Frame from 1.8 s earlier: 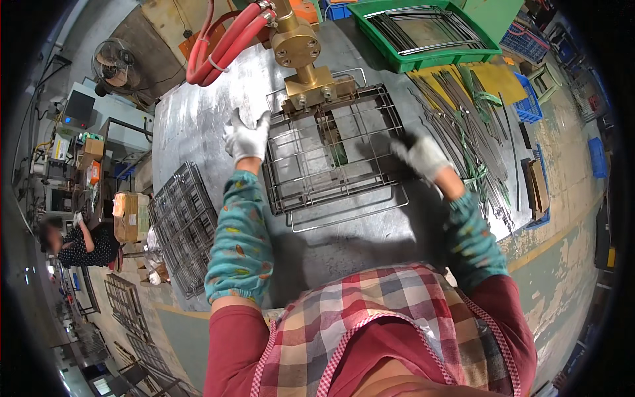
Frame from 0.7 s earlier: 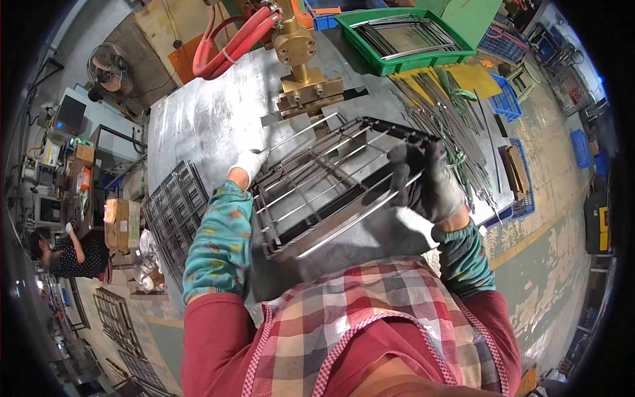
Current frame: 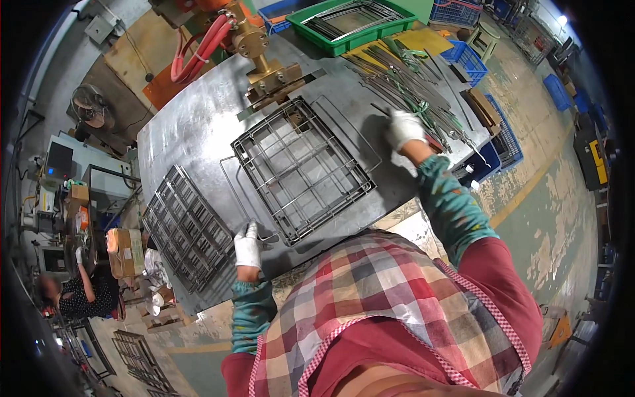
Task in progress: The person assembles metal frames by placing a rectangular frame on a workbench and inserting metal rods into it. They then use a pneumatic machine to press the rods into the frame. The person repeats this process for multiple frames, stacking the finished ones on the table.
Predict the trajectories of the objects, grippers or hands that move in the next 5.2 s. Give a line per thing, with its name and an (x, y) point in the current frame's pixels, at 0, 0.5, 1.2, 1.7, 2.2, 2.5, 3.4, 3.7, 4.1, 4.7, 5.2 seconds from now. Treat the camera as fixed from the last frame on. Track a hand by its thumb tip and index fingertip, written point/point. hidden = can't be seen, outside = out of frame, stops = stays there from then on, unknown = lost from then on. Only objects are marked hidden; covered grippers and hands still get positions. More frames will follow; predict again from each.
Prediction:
welded wire grid rack: (303, 169) (303, 169) (305, 166) (309, 170) (317, 172) (316, 172) (200, 197) (186, 231) (185, 227) (189, 225) (188, 222)
red-handled screwdriver: (405, 126) (424, 140) (403, 180) (408, 200) (434, 185) (414, 151) (369, 105) stops
left hand: (251, 220)/(255, 221) (277, 164)/(265, 152) (292, 133)/(276, 120) (302, 135)/(290, 127) (315, 136)/(302, 129) (339, 160)/(326, 150) (211, 144)/(200, 154) (200, 206)/(188, 207) (198, 209)/(184, 202) (187, 226)/(172, 230) (189, 218)/(162, 221)
right hand: (388, 126)/(389, 114) (417, 148)/(412, 136) (416, 182)/(421, 177) (413, 209)/(415, 205) (440, 199)/(441, 201) (407, 154)/(413, 147) (368, 123)/(377, 117) (364, 121)/(374, 119) (366, 120)/(376, 115) stops

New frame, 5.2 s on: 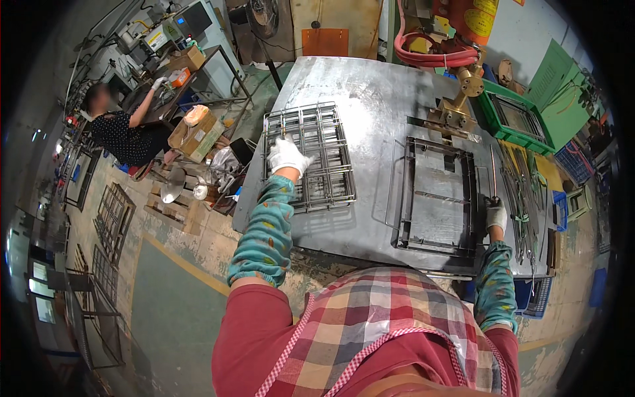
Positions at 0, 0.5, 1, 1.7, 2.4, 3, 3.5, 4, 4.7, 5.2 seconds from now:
red-handled screwdriver: (494, 187) (495, 192) (489, 209) (495, 223) stops
rectangular wire frame: hidden hidden hidden hidden (520, 122) (508, 121) (534, 106) (443, 199) (435, 200) (433, 198)
left hand: (313, 155)/(285, 136) (305, 159)/(289, 138) (365, 146)/(350, 116) (368, 165)/(363, 167) (365, 169)/(361, 169) (361, 172)/(353, 169) (370, 165)/(363, 165) (389, 162)/(378, 166) (397, 179)/(377, 166) (420, 185)/(408, 162)
right hand: (486, 199)/(493, 199) (487, 200)/(494, 200) (491, 216)/(491, 217) (518, 126)/(517, 126) (492, 124)/(494, 125) (538, 129)/(539, 133) (575, 121)/(570, 121) (474, 141)/(476, 151) (478, 176)/(488, 165) (466, 190)/(481, 183)

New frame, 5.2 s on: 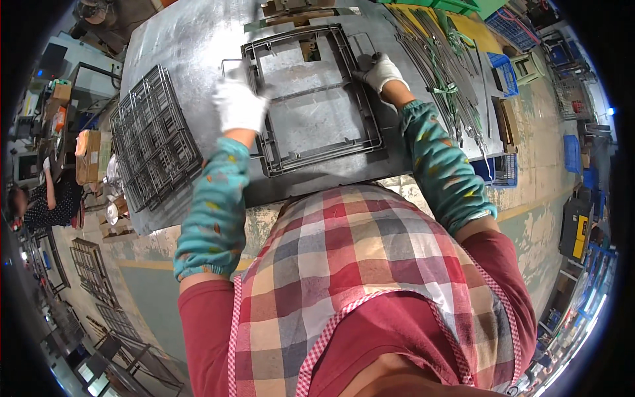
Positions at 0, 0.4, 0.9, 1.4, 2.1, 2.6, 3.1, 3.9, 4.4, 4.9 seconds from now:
left hand: (276, 96)/(248, 78) (342, 155)/(331, 140) (337, 153)/(330, 138) (260, 108)/(218, 89) (273, 167)/(266, 147) (272, 166)/(271, 146) (252, 96)/(214, 76) (256, 97)/(218, 78) (307, 34)/(298, 32) (308, 37)/(292, 33)
right hand: (352, 73)/(375, 59) (364, 102)/(377, 83) (362, 100)/(371, 83) (356, 84)/(377, 65) (307, 154)/(305, 142) (306, 158)/(308, 149) (286, 72)/(288, 67) (289, 33)/(291, 30) (343, 43)/(349, 43) (342, 45)/(349, 45)

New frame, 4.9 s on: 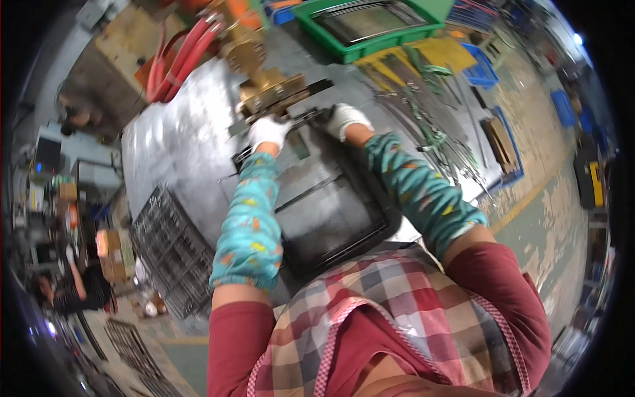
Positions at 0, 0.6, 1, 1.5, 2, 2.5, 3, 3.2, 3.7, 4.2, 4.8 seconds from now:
small bunch of thin metal rods: hidden hidden hidden (434, 100) (428, 104) (325, 182) (309, 185) (310, 182) (306, 183) (309, 176) (306, 189)
left hand: (291, 124)/(275, 121) (240, 221)/(227, 215) (240, 212)/(238, 209) (245, 207)/(244, 205) (245, 207)/(243, 201) (262, 191)/(237, 177) (306, 177)/(298, 159) (306, 177)/(298, 156) (304, 177)/(295, 158) (306, 180)/(293, 158) (298, 189)/(278, 166)
right hand: (325, 125)/(331, 120) (453, 90)/(459, 88) (433, 92)/(437, 92) (435, 114)/(437, 110) (433, 114)/(435, 111) (354, 192)/(355, 189) (326, 208)/(330, 201) (323, 207)/(325, 199) (322, 206)/(326, 198) (325, 198)/(331, 189) (323, 203)/(327, 193)

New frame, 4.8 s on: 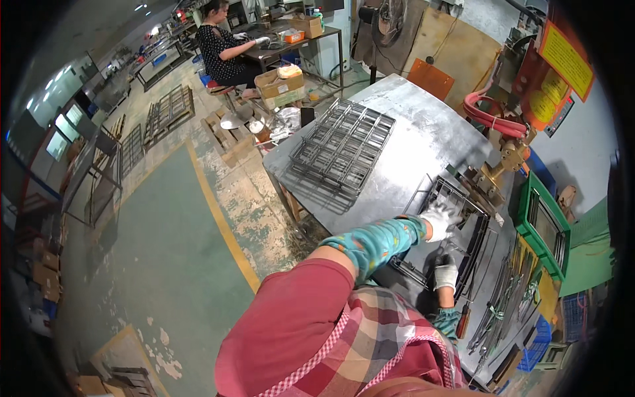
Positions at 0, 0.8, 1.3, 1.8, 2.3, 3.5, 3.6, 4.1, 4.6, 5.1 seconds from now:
small bunch of thin metal rods: (449, 241) (465, 274) (471, 280) stops
left hand: (454, 234)/(460, 216) (315, 119)/(313, 109) (322, 118)/(318, 115) (322, 131)/(318, 118) (321, 119)/(317, 120) (317, 114)/(312, 122) (317, 114)/(312, 122) (316, 114)/(312, 122) (327, 120)/(323, 121) (319, 109)/(316, 123)
right hand: (439, 257)/(444, 258) (456, 289)/(460, 293) (458, 298)/(463, 301) (457, 301)/(465, 306) stops

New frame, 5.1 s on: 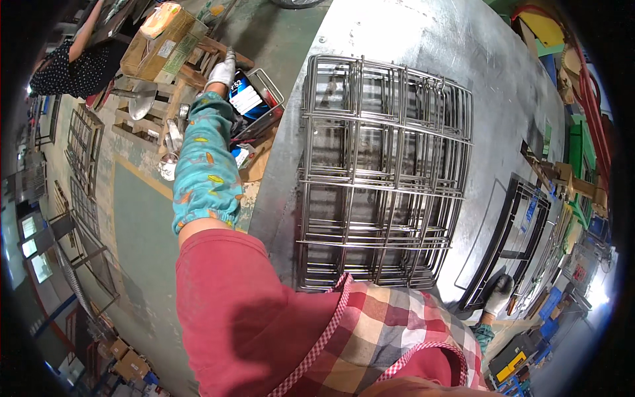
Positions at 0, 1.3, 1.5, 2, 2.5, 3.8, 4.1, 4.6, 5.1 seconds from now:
small bunch of thin metal rods: (515, 253) (512, 246) (511, 244) (512, 247) (514, 252) (513, 253) (513, 248) (502, 235) (506, 239)
left hand: (236, 48)/(242, 67) (207, 46)/(201, 47) (212, 51)/(201, 49) (263, 67)/(254, 53) (260, 71)/(248, 63) (264, 79)/(241, 61) (233, 41)/(200, 34) outside (547, 236)/(569, 207)
right hand: (502, 279)/(506, 276) (501, 271)/(505, 269) (502, 268)/(505, 265) (500, 272)/(503, 271) (501, 277)/(505, 274) (500, 278)/(505, 275) (500, 273)/(504, 269) (496, 258)/(499, 255) (498, 257)/(496, 253)

